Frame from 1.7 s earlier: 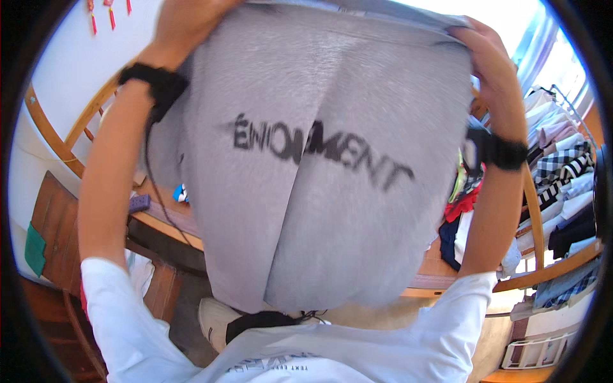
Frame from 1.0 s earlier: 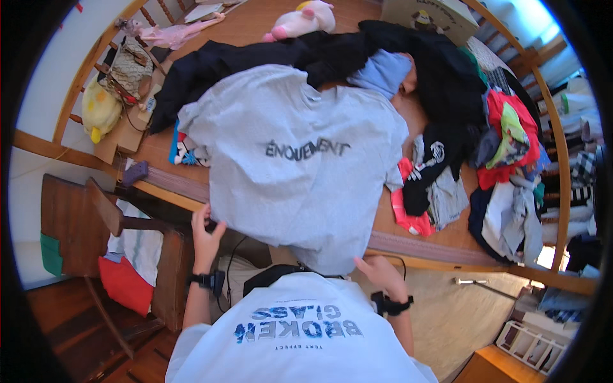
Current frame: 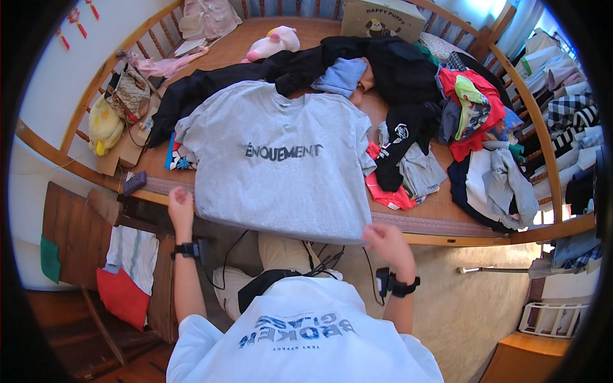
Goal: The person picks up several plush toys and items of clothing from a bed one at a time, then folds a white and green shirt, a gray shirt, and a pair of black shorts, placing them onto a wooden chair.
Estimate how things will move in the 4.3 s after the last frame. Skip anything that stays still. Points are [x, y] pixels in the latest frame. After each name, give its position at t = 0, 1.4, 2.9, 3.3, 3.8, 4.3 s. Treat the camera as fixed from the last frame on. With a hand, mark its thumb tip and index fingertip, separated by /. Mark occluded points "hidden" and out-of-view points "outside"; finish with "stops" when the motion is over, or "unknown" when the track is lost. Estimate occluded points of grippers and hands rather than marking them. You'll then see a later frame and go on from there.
gray T-shirt with black lettering: [280, 163] [286, 161] [297, 175] [296, 195] [292, 192] [289, 144]
left hand: [189, 189]/[181, 185] [186, 134]/[185, 134] [226, 229]/[223, 225] [232, 271]/[224, 254] [166, 212]/[166, 198] [196, 90]/[197, 86]
right hand: [370, 226]/[371, 229] [399, 134]/[405, 140] [352, 250]/[353, 246] [382, 254]/[381, 256] [409, 212]/[409, 199] [389, 99]/[384, 103]

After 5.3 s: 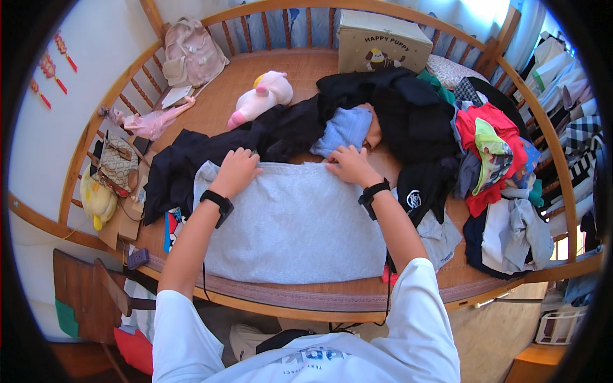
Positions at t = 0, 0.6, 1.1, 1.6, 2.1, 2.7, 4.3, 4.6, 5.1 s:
gray T-shirt with black lettering: [292, 225] [292, 225] [288, 194] [322, 284] [340, 268] [334, 267] [349, 282] [383, 278] [370, 246]
left hand: [256, 169]/[255, 160] [250, 178]/[248, 171] [209, 152]/[218, 140] [274, 324]/[279, 318] [262, 302]/[256, 302] [254, 297]/[258, 298] [251, 236]/[261, 232] [313, 204]/[320, 199] [339, 191]/[339, 188]
right hand: [329, 167]/[332, 156] [335, 182]/[326, 166] [360, 139]/[355, 134] [428, 248]/[415, 244] [383, 322]/[380, 310] [327, 314]/[331, 299] [344, 337]/[341, 328] [392, 325]/[390, 307] [407, 291]/[415, 278]

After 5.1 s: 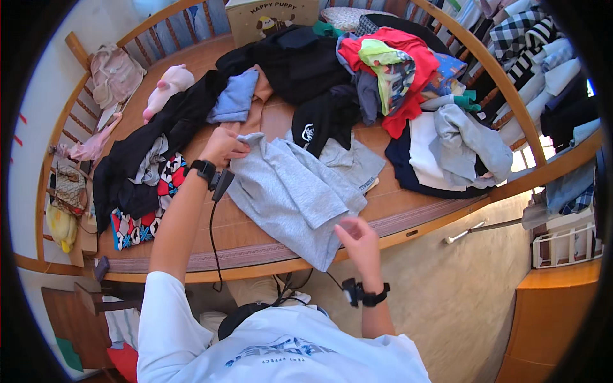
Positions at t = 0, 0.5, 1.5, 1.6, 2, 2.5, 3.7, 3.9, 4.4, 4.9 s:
gray T-shirt with black lettering: [292, 196] [285, 202] [265, 209] [265, 211] [259, 226] [254, 227] [262, 226] [260, 228] [259, 232] [290, 207]
left hand: [246, 150]/[245, 147] [187, 203]/[179, 202] [185, 251]/[181, 246] [184, 250]/[180, 246] [182, 245]/[179, 239] [181, 243]/[179, 236] [187, 252]/[187, 245] [184, 253]/[186, 245] [170, 243]/[169, 240] [247, 131]/[243, 127]
right hand: [334, 231]/[343, 217] [320, 222]/[312, 197] [279, 249]/[264, 241] [280, 253]/[268, 246] [260, 296]/[260, 286] [267, 219]/[268, 199] [263, 276]/[264, 262] [274, 272]/[270, 264] [269, 297]/[271, 288] [352, 248]/[339, 245]

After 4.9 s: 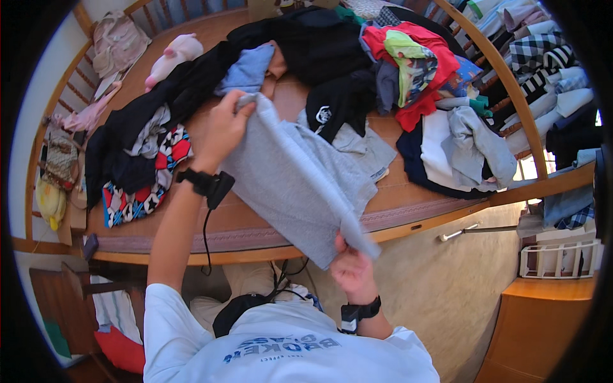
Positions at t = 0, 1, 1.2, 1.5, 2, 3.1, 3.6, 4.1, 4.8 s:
gray T-shirt with black lettering: [297, 187] [307, 178] [294, 183] [293, 197] [145, 313] [111, 308] [123, 314] [120, 323] [112, 320]
black drawstring shorts: [120, 155] [120, 155] [120, 155] [120, 155] [120, 155] [120, 155] [120, 155] [120, 155] [96, 145]
left hand: [254, 103]/[250, 99] [262, 171]/[249, 156] [243, 174]/[244, 174] [260, 171]/[259, 167] [140, 308]/[138, 298] [114, 324]/[112, 323] [123, 329]/[117, 334] [127, 314]/[119, 311] [78, 224]/[41, 206]
right hand: [357, 234]/[345, 229] [353, 213]/[362, 202] [342, 219]/[343, 209] [355, 208]/[340, 205] [227, 281]/[229, 266] [132, 311]/[141, 312] [138, 325]/[146, 325] [119, 293]/[116, 293] [39, 161]/[28, 160]

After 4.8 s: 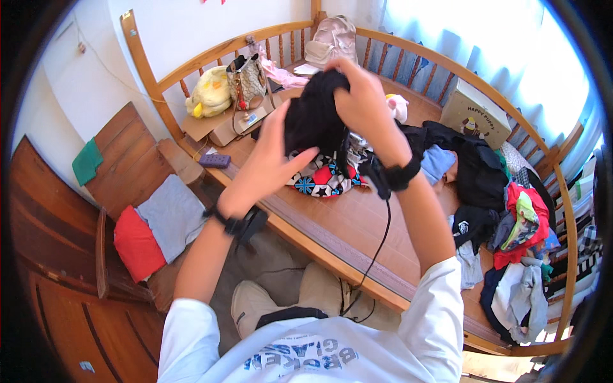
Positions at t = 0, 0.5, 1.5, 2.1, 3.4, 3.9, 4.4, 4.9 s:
black drawstring shorts: [314, 113] [327, 91] [260, 133] [303, 141] [266, 152] [278, 170] [344, 175] [340, 209]
left hand: [313, 151]/[288, 99] [343, 115]/[297, 77] [103, 54]/[126, 26] [153, 55]/[151, 89] [80, 111]/[94, 103] [112, 117]/[119, 122] [284, 58]/[290, 64] [366, 148]/[361, 144]
right hand: [341, 83]/[332, 68] outside outside [397, 16]/outside [391, 25]/[367, 17] [416, 86]/[407, 87] [444, 96]/[438, 102] [384, 144]/[383, 139]

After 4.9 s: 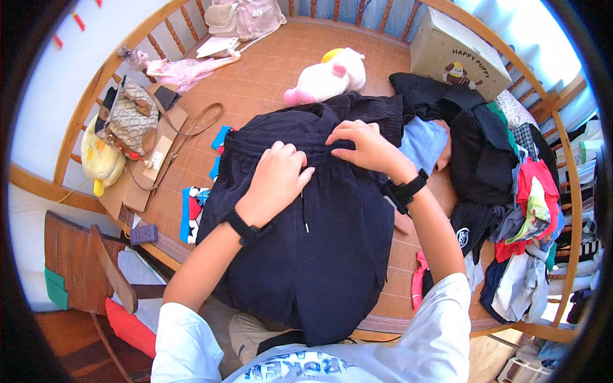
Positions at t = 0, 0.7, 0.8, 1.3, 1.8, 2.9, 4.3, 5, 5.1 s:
black drawstring shorts: [302, 230] [304, 232] [298, 233] [292, 244] [301, 232] [274, 344] outside outside outside
left hand: [309, 169]/[300, 165] [312, 197]/[306, 199] [319, 206]/[312, 210] [319, 228]/[312, 238] [262, 167]/[254, 140] [120, 307]/[99, 285] unknown
right hand: [337, 150]/[334, 142] [317, 154]/[319, 150] [318, 154]/[319, 149] [315, 154]/[319, 150] [349, 157]/[356, 133] [434, 235]/[457, 207] unknown

